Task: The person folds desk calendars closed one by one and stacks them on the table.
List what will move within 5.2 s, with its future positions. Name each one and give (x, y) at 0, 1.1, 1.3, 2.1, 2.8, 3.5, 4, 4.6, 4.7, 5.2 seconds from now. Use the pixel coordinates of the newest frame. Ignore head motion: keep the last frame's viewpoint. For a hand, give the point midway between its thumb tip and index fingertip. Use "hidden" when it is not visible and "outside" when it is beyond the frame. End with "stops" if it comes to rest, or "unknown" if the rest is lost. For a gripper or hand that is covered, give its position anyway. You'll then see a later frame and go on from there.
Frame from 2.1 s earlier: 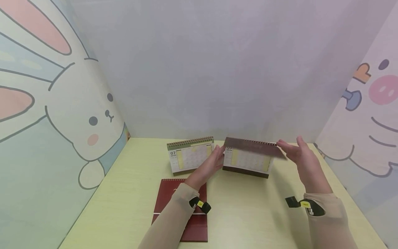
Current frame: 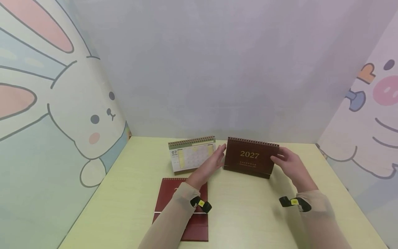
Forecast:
brown 2027 desk calendar: (251, 158) (253, 152) (254, 152) (255, 152) (257, 156) (258, 160) (258, 162) (257, 162) (257, 162) (254, 164)
left hand: (225, 145) (227, 148) (228, 149) (231, 158) (231, 167) (235, 167) (235, 165) (233, 164) (233, 164) (231, 167)
right hand: (275, 153) (278, 152) (279, 151) (283, 151) (285, 147) stops

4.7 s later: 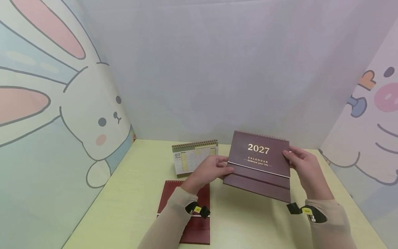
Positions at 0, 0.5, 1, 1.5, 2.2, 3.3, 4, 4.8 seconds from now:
brown 2027 desk calendar: (258, 165) (255, 167) (254, 169) (249, 176) (246, 182) (246, 192) (244, 200) (242, 204)
left hand: (235, 166) (233, 169) (230, 172) (225, 178) (223, 185) (224, 195) (224, 202) (224, 215)
right hand: (288, 150) (285, 151) (282, 154) (275, 159) (273, 164) (271, 169) (268, 179) (264, 185)

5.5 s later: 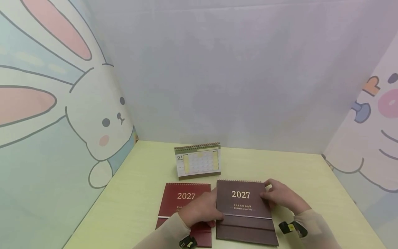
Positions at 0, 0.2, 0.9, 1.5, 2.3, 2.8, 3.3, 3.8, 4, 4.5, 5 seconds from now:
left hand: (226, 212) (225, 209) (238, 197) (241, 204) unknown
right hand: (264, 193) (264, 194) (250, 185) (243, 202) (241, 206) stops

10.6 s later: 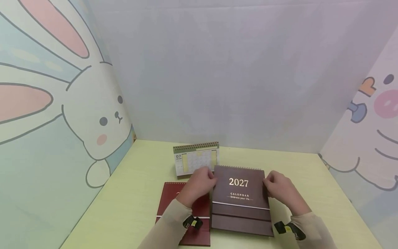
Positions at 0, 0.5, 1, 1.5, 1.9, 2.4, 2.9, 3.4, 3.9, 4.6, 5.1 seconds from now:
brown 2027 desk calendar: (241, 200) (237, 198) (234, 198) (231, 198) (228, 198) (224, 198) (221, 197) (218, 197) (212, 198) (206, 198) (201, 198)
left hand: (215, 184) (211, 180) (208, 179) (205, 178) (203, 179) (200, 178) (199, 176) (194, 174) (190, 173) (185, 171) (181, 170)
right hand: (268, 184) (265, 182) (262, 182) (258, 183) (256, 184) (253, 185) (250, 184) (246, 185) (241, 189) (233, 193) (228, 194)

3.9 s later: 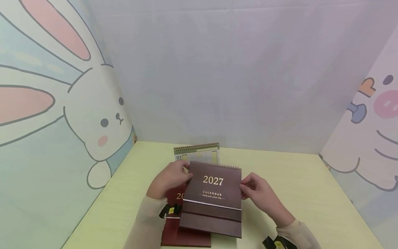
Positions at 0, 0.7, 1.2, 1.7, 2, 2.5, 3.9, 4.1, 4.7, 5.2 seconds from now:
brown 2027 desk calendar: (213, 199) (207, 198) (201, 198) (194, 201) (190, 202) (188, 205) (186, 211) stops
left hand: (191, 174) (186, 172) (182, 171) (176, 178) (173, 181) (170, 186) (172, 190) (172, 190) (170, 182) (172, 164)
right hand: (242, 189) (234, 193) (228, 194) (221, 198) (216, 198) (213, 200) (205, 206) (206, 206) (214, 196) (221, 185)

